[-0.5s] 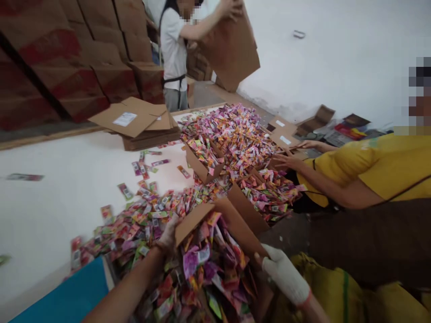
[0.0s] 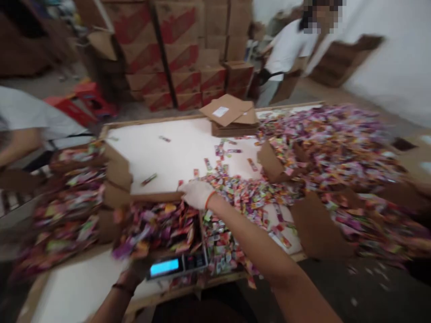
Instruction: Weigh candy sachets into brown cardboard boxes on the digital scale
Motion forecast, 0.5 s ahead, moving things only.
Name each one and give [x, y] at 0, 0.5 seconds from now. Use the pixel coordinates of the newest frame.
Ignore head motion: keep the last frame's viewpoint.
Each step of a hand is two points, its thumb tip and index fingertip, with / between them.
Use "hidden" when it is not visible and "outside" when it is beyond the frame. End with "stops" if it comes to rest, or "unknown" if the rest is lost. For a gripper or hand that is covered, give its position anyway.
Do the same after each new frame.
brown cardboard box of candy sachets: [220, 226] [170, 215]

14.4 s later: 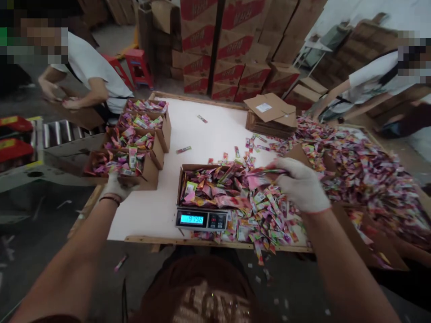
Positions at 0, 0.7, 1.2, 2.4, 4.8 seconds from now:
small bunch of candy sachets: hidden [223, 184] [276, 174] hidden hidden
right hand: [268, 174]/[263, 172] [230, 195]/[220, 181] [271, 181]/[269, 175] [237, 172]/[229, 157] [294, 180]/[297, 184]

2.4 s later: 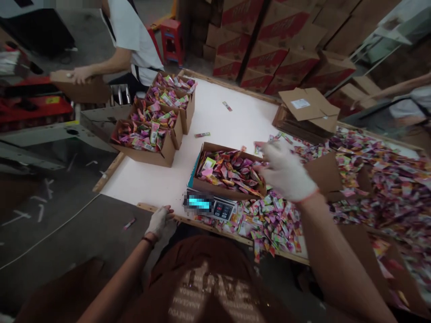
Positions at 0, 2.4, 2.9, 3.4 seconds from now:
small bunch of candy sachets: hidden [315, 194] [239, 164] hidden
left hand: [169, 206]/[169, 206] [169, 206]/[169, 207] [168, 207]/[169, 208] [162, 188]/[162, 190]
right hand: [257, 166]/[252, 148] [320, 188]/[323, 193] [237, 165]/[238, 169] unknown

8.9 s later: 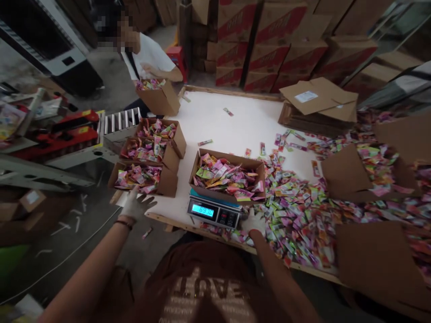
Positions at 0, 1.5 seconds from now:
left hand: [140, 186]/[142, 189] [167, 202]/[167, 203]

